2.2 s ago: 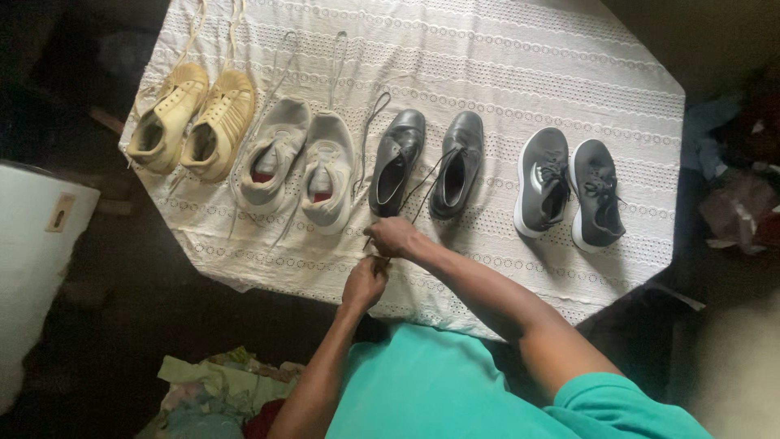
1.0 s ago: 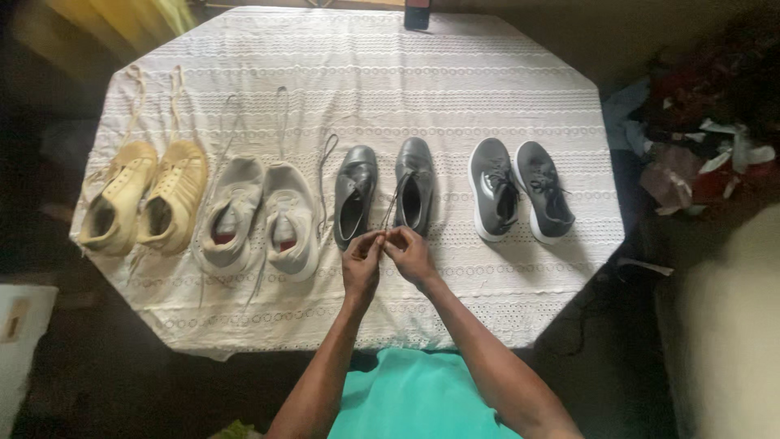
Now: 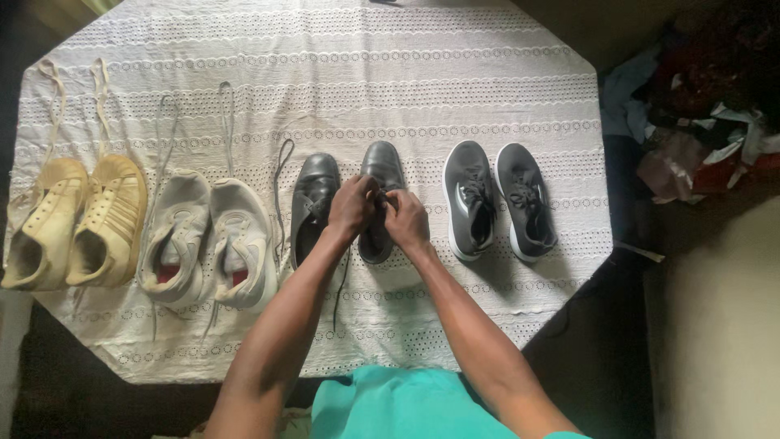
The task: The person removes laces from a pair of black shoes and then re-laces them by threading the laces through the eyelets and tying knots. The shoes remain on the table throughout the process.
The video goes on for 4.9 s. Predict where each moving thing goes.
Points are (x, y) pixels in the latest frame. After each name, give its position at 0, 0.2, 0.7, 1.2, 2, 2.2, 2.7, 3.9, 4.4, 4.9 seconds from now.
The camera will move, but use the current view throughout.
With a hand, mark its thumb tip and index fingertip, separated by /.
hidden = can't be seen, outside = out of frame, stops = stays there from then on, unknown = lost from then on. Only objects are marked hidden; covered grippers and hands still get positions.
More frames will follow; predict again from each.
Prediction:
black shoelace: (372, 210) (376, 211) (382, 204) (386, 202) (387, 195) (379, 196) (378, 199) (381, 195) (381, 198) (375, 201)
left hand: (376, 195)/(374, 191) (384, 200)/(380, 192) (385, 201)/(388, 190) (384, 194)/(384, 193) (395, 234)/(393, 232) (367, 215)/(360, 200) (360, 212)/(356, 211) (372, 212)/(368, 188) (371, 208)/(361, 207) (343, 193)/(348, 202)
right hand: (386, 203)/(390, 195) (388, 203)/(394, 198) (391, 202)/(396, 197) (395, 200)/(398, 200) (412, 251)/(416, 248) (395, 206)/(402, 201) (400, 249)/(403, 250) (395, 205)/(393, 213) (394, 205)/(393, 210) (399, 209)/(407, 214)

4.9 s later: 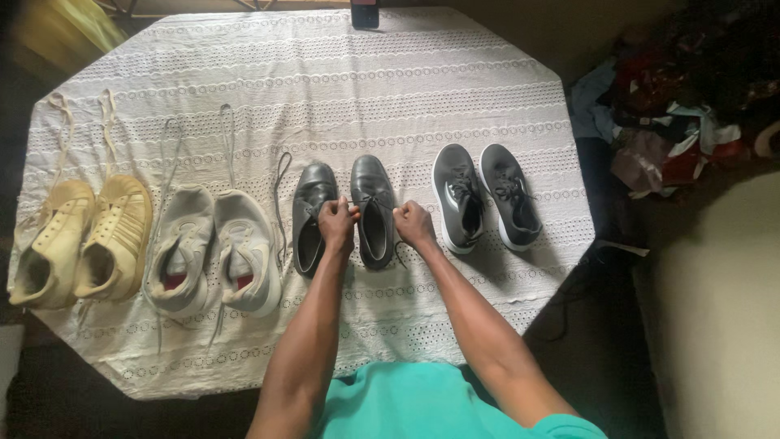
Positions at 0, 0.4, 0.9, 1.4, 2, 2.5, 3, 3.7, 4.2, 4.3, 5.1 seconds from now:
black shoelace: (372, 202) (368, 206) (366, 244) (366, 242) (368, 197) (372, 203) (367, 198) stops
left hand: (342, 195)/(346, 203) (341, 232)/(342, 241) (355, 305)/(365, 297) (327, 268)/(329, 259) (337, 133)/(333, 125) (361, 199)/(358, 224) (363, 203)/(364, 201) (368, 199)/(368, 199) stops
right hand: (395, 209)/(403, 214) (417, 235)/(412, 230) (412, 298)/(400, 283) (429, 253)/(426, 251) (404, 148)/(409, 144) (384, 199)/(388, 225) (371, 200)/(371, 203) (369, 189)/(368, 194) (370, 194)/(372, 196) (373, 193)/(374, 197) (371, 201)/(369, 203)

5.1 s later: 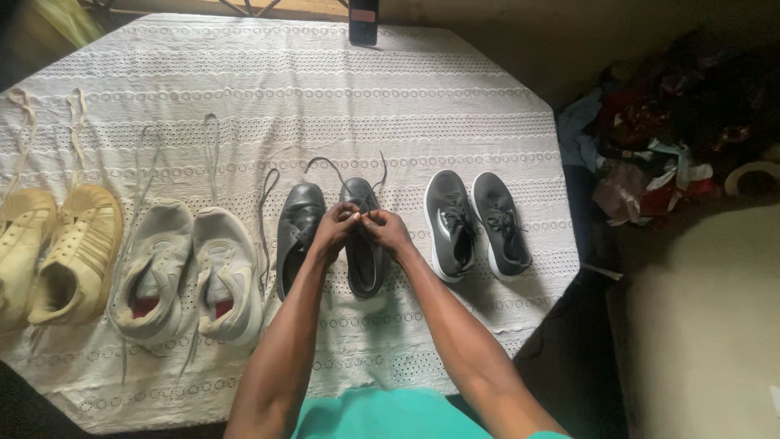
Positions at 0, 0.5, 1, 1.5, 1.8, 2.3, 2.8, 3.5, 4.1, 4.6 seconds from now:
left hand: (358, 215)/(357, 211) (367, 222)/(362, 218) (357, 224)/(357, 216) (354, 222)/(359, 205) (358, 219)/(359, 206) (335, 209)/(331, 201) (340, 216)/(330, 239) (346, 197)/(346, 197) (331, 209)/(330, 209) (337, 206)/(337, 205)
right hand: (363, 218)/(361, 220) (364, 223)/(364, 226) (363, 222)/(366, 224) (366, 218)/(368, 217) (363, 218)/(365, 218) (365, 226)/(368, 226) (371, 225)/(372, 228) (368, 218)/(365, 216) (389, 209)/(382, 212) (387, 206)/(382, 208)

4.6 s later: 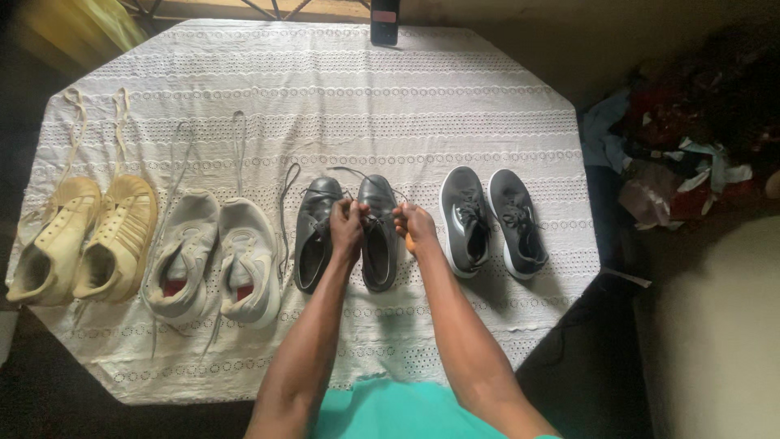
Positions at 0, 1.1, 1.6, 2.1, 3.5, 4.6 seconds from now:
left hand: (355, 202)/(356, 201) (380, 209)/(381, 209) (378, 211)/(378, 206) (379, 213)/(379, 209) (368, 219)/(376, 207) (360, 224)/(362, 214)
right hand: (405, 204)/(400, 206) (384, 212)/(384, 212) (381, 213)/(380, 218) (381, 215)/(381, 217) (381, 213)/(385, 208) (420, 209)/(423, 207)

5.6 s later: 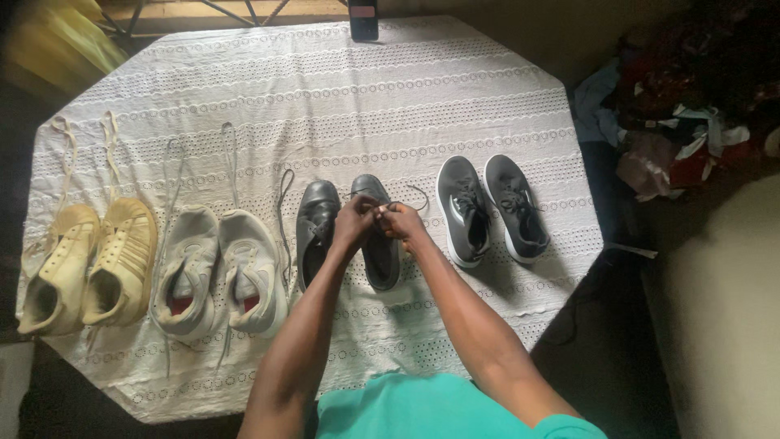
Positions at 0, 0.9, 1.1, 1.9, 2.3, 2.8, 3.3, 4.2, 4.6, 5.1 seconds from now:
left hand: (376, 210)/(373, 204) (374, 213)/(371, 212) (373, 212)/(371, 211) (378, 214)/(377, 209) (381, 214)/(380, 212) (372, 211)/(368, 207) (364, 215)/(371, 202) (347, 222)/(347, 217) (343, 214)/(344, 216) (353, 212)/(347, 215)
right hand: (383, 210)/(381, 212) (382, 205)/(378, 202) (378, 217)/(377, 218) (380, 214)/(378, 213) (379, 210)/(378, 217) (377, 214)/(378, 215) (373, 214)/(375, 209) (402, 220)/(401, 227) (396, 216)/(394, 222) (396, 219)/(395, 224)

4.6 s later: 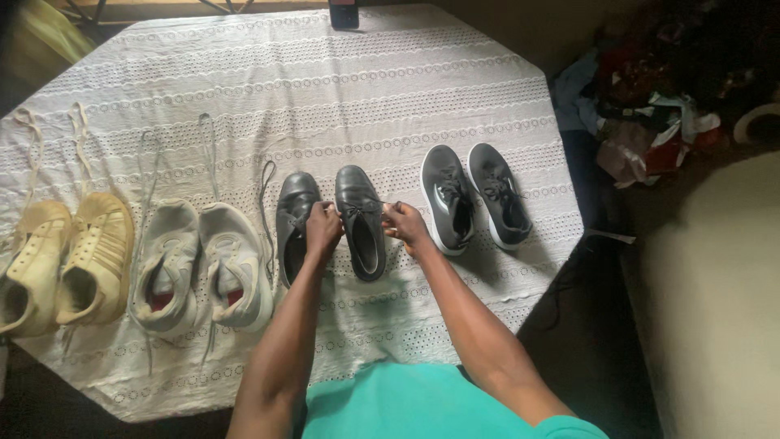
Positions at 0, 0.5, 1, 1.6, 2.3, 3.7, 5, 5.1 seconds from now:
black shoelace: (360, 209) (365, 206) (366, 209) (363, 206) (362, 206) (370, 193) (361, 204) (361, 203)
left hand: (332, 206)/(333, 208) (342, 203)/(337, 207) (351, 207)/(351, 206) (347, 199)/(347, 199) (341, 200)/(341, 202) (371, 205)/(368, 200) (356, 203)/(352, 197) (353, 199)/(352, 196)
right hand: (386, 207)/(384, 212) (386, 210)/(385, 215) (366, 225)/(379, 212) (368, 223)/(375, 209) (369, 223)/(373, 206) (378, 159)/(378, 163) (364, 205)/(369, 204) (363, 204)/(367, 204)

